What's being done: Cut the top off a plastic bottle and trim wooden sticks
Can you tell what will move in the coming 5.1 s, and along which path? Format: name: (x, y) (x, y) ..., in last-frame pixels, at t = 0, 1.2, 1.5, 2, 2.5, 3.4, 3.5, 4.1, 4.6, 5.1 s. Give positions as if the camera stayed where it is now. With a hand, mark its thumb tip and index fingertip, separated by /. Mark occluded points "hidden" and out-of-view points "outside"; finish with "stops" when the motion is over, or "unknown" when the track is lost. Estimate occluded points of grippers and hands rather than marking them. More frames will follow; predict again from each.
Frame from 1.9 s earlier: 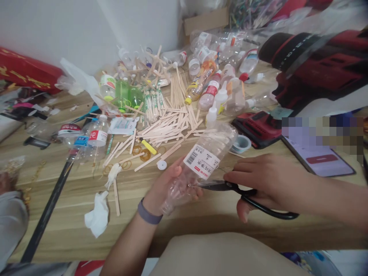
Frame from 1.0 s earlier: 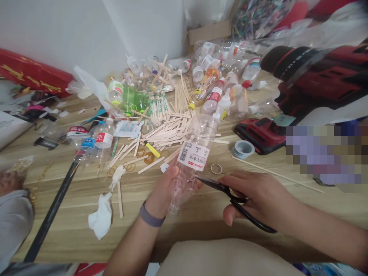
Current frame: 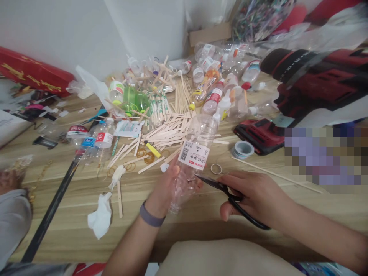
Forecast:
large black scissors: (231, 197) (231, 196) (230, 196) (229, 196) (227, 196) (237, 192) (238, 192) (231, 193) (232, 191) (229, 194)
left hand: (184, 164)/(193, 157) (180, 162)/(196, 158) (181, 162)/(193, 155) (181, 163)/(188, 150) (180, 163)/(190, 153) (182, 164)/(188, 150) (182, 164)/(189, 151) (181, 163)/(189, 154) (184, 162)/(193, 157) (183, 162)/(191, 155)
right hand: (213, 208)/(223, 194) (211, 210)/(218, 189) (209, 208)/(217, 192) (207, 202)/(223, 197) (208, 207)/(222, 197) (222, 206)/(226, 182) (220, 208)/(227, 184) (214, 211)/(221, 187) (218, 202)/(220, 179) (211, 196)/(221, 189)

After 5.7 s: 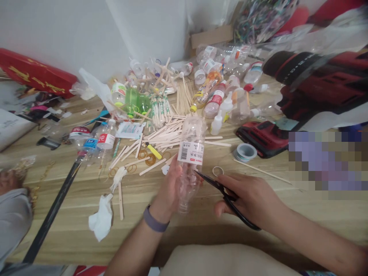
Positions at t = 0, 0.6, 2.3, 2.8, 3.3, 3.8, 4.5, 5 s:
clear plastic bottle with red and white label: (190, 161) (187, 159) (183, 176) (183, 165) (175, 161) (168, 161) stops
large black scissors: (227, 195) (228, 193) (213, 203) (213, 203) (218, 194) (224, 197) (235, 194) (248, 198)
left hand: (184, 163)/(188, 155) (181, 162)/(183, 153) (149, 167)/(196, 156) (154, 155)/(190, 159) (171, 157)/(185, 158) (152, 153)/(171, 151) (158, 152)/(168, 150) (159, 154)/(169, 150)
right hand: (208, 202)/(221, 195) (209, 203)/(221, 189) (204, 169)/(198, 170) (190, 168)/(191, 160) (217, 183)/(209, 178) (234, 199)/(217, 184) (230, 188)/(219, 172) (233, 189)/(225, 190)

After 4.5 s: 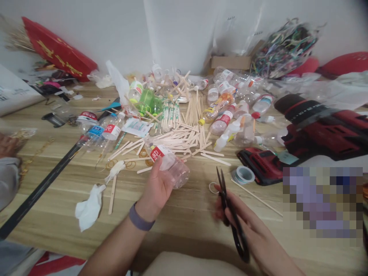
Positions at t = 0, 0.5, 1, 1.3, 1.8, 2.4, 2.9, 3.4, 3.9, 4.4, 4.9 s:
clear plastic bottle with red and white label: (167, 163) (168, 164) (165, 160) (170, 150) (178, 146) (179, 146) (179, 141) (175, 151) (174, 150) (180, 153) (183, 158)
large black scissors: (230, 212) (242, 219) (248, 212) (252, 207) (233, 213) (230, 201) (229, 199) (201, 220) (202, 220) (220, 217) (222, 217)
left hand: (162, 155)/(172, 155) (163, 157)/(173, 155) (158, 151)/(169, 150) (163, 142)/(175, 143) (172, 133)/(184, 136) (175, 133)/(188, 141) (179, 137)/(188, 141) (165, 154)/(188, 155) (183, 159)/(178, 144) (182, 157)/(177, 143) (177, 157)/(172, 141)
right hand: (225, 205)/(215, 188) (229, 207)/(219, 206) unknown

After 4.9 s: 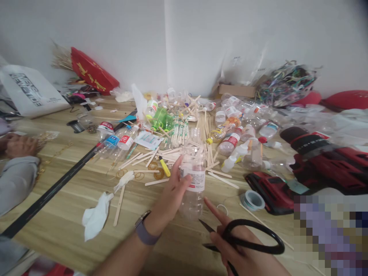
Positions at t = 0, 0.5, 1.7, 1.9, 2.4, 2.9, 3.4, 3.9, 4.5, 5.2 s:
clear plastic bottle with red and white label: (193, 175) (194, 178) (183, 177) (181, 177) (181, 175) (179, 177) (176, 175) stops
large black scissors: (233, 242) (235, 242) (222, 251) (221, 251) (221, 244) (224, 238) (212, 236) (218, 226) (215, 220) (215, 223)
right hand: (211, 229)/(204, 200) (212, 229)/(205, 202) (200, 217)/(191, 205) (200, 214)/(193, 203) (205, 210)/(195, 200) (203, 207)/(201, 220) (198, 205)/(198, 217) (198, 203)/(196, 215) (199, 197)/(192, 212) (195, 202)/(194, 214)

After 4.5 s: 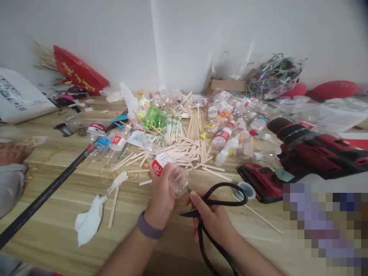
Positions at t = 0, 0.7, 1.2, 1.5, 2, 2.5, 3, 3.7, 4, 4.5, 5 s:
large black scissors: (208, 213) (209, 216) (209, 212) (199, 219) (198, 218) (206, 220) (199, 220) (208, 211) (198, 220) (197, 217) (208, 209)
right hand: (192, 192)/(186, 207) (189, 198)/(189, 209) (189, 193)/(187, 207) (188, 200)/(191, 208) (187, 201)/(191, 209) (189, 200)/(190, 209) (192, 202)/(193, 208) (190, 188)/(182, 204) (192, 202)/(194, 209) (192, 200)/(193, 206) (188, 192)/(187, 205)

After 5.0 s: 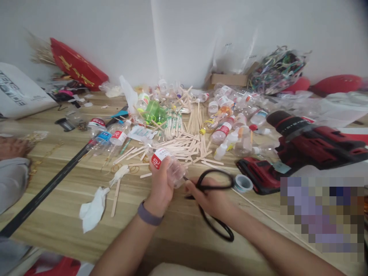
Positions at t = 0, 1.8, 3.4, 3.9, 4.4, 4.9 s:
clear plastic bottle with red and white label: (166, 163) (167, 161) (171, 157) (174, 157) (175, 158) (177, 152)
large black scissors: (206, 199) (205, 198) (211, 201) (211, 207) (206, 205) (214, 210)
left hand: (171, 155)/(163, 156) (169, 151)/(165, 153) (170, 147)/(178, 152) (176, 148)/(174, 147) (175, 149)/(173, 148) (177, 145)/(182, 148)
right hand: (187, 183)/(187, 195) (187, 176)/(183, 192) (188, 180)/(188, 195) (194, 175)/(189, 190) (192, 186)/(200, 194) (196, 175)/(187, 192)

